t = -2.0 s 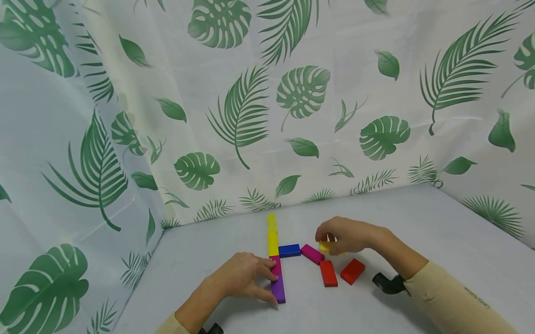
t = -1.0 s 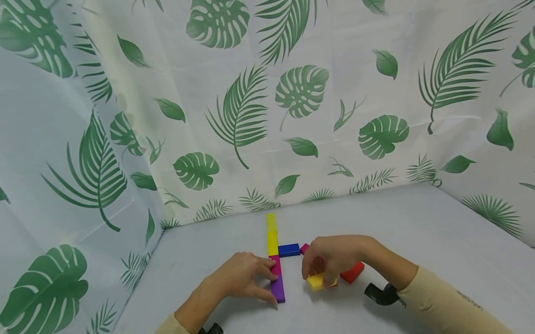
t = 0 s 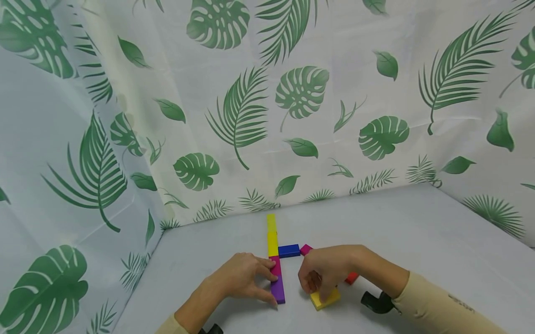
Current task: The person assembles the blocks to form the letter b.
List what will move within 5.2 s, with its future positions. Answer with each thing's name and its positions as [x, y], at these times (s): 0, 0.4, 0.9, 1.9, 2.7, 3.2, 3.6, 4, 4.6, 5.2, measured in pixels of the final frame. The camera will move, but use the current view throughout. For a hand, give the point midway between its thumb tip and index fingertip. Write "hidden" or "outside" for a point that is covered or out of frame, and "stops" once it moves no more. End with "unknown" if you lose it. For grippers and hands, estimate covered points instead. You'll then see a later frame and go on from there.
red block: [352, 277] [352, 277] [352, 277] [352, 277] [352, 277] [352, 277] [352, 272] [347, 267] [343, 257] [325, 242]
right hand: [322, 297] [323, 299] [324, 298] [319, 272] [330, 259] [344, 263] [354, 271] [353, 268] [350, 259] [325, 243]

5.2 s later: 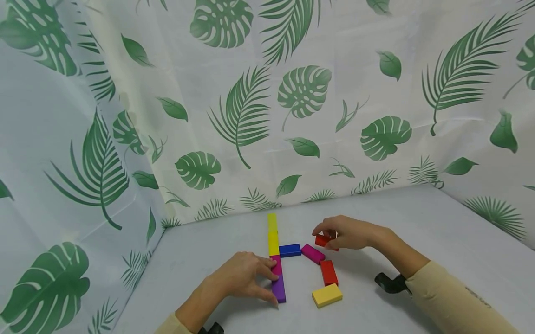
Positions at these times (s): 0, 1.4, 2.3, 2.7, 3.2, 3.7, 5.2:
red block: [327, 242] [295, 268] [292, 277] [293, 283] [293, 287] [295, 291] hidden
right hand: [327, 243] [298, 267] [294, 277] [294, 283] [295, 287] [296, 291] unknown

